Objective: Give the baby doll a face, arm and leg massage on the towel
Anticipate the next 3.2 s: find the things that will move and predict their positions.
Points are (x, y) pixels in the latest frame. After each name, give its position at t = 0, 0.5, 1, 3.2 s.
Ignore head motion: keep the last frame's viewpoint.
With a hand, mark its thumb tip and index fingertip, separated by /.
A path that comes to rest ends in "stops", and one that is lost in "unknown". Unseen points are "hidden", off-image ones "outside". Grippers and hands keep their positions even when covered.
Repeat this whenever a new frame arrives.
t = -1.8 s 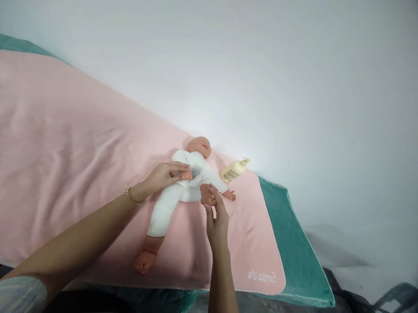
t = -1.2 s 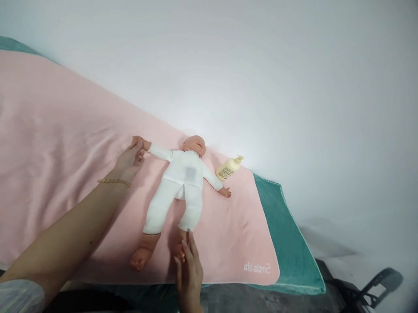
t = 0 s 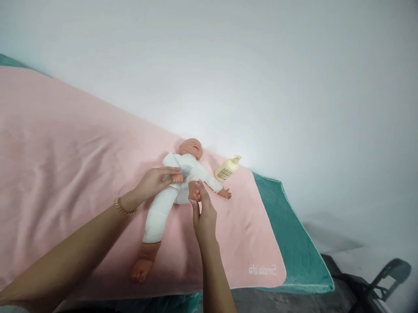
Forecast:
left hand: (180, 178)/(182, 172) (151, 152)/(146, 149) (137, 147)/(137, 154) (159, 156)/(150, 147)
right hand: (194, 199)/(197, 182) (191, 242)/(196, 223) (183, 263)/(187, 244) (196, 250)/(204, 232)

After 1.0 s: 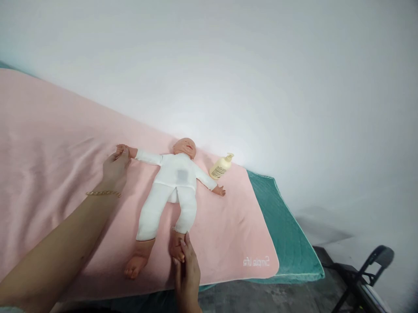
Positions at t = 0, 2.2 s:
left hand: (130, 147)/(130, 154) (152, 155)/(143, 147)
right hand: (178, 258)/(182, 240) (191, 244)/(198, 226)

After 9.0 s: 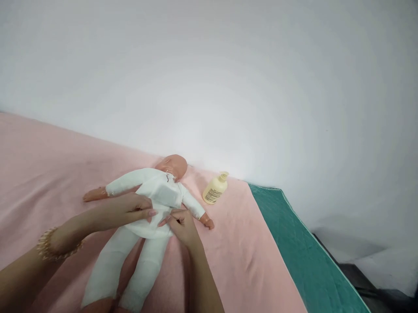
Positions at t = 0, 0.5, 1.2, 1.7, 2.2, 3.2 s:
right hand: (167, 215)/(157, 227) (164, 214)/(153, 223) (171, 204)/(161, 209) (169, 205)/(160, 210) (173, 180)/(164, 187) (169, 186)/(163, 189)

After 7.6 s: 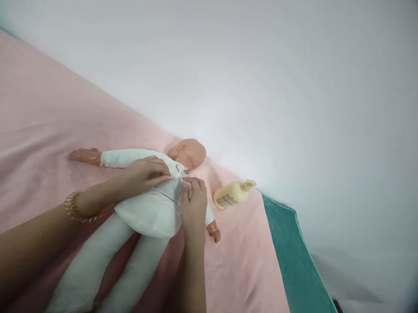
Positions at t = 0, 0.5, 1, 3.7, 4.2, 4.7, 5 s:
right hand: (187, 183)/(180, 181) (179, 181)/(172, 182) (179, 180)/(174, 177) (172, 204)/(160, 203) (176, 196)/(165, 197) (184, 184)/(174, 184) (180, 182)/(175, 175)

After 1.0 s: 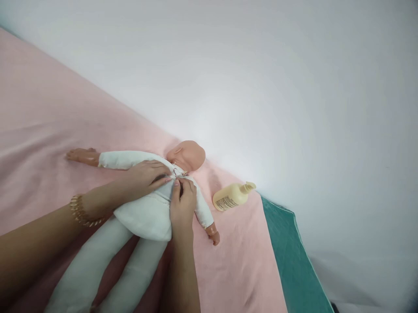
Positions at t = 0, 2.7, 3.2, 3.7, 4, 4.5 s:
right hand: (179, 182)/(173, 179) (171, 206)/(159, 206) (175, 198)/(165, 199) (184, 186)/(174, 186) (179, 184)/(175, 177) (182, 181)/(178, 177)

